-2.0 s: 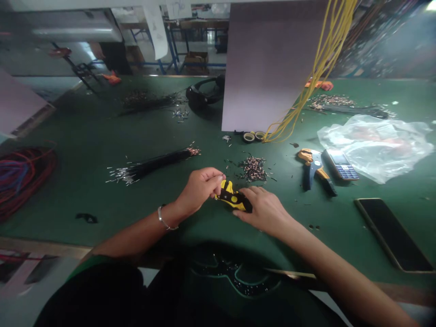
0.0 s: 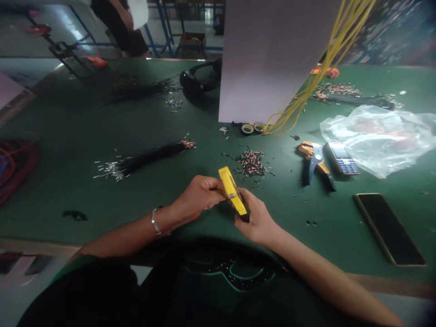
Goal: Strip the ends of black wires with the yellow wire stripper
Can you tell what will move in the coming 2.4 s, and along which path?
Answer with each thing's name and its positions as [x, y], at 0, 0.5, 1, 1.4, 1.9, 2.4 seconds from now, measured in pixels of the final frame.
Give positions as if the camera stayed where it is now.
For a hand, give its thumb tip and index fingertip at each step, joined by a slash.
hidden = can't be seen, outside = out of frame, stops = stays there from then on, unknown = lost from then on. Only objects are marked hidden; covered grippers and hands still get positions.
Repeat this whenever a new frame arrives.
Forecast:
yellow wire stripper: [234, 195] [234, 200] [234, 202] [234, 200] [234, 199] [240, 185]
left hand: [229, 196]/[226, 200] [232, 200]/[230, 201] [233, 200]/[231, 200] [233, 200]/[227, 202] [228, 202]/[226, 200] [233, 195]/[232, 189]
right hand: [239, 217]/[231, 197] [242, 215]/[237, 192] [241, 213]/[238, 197] [241, 212]/[238, 202] [242, 209]/[240, 204] [241, 198]/[243, 197]

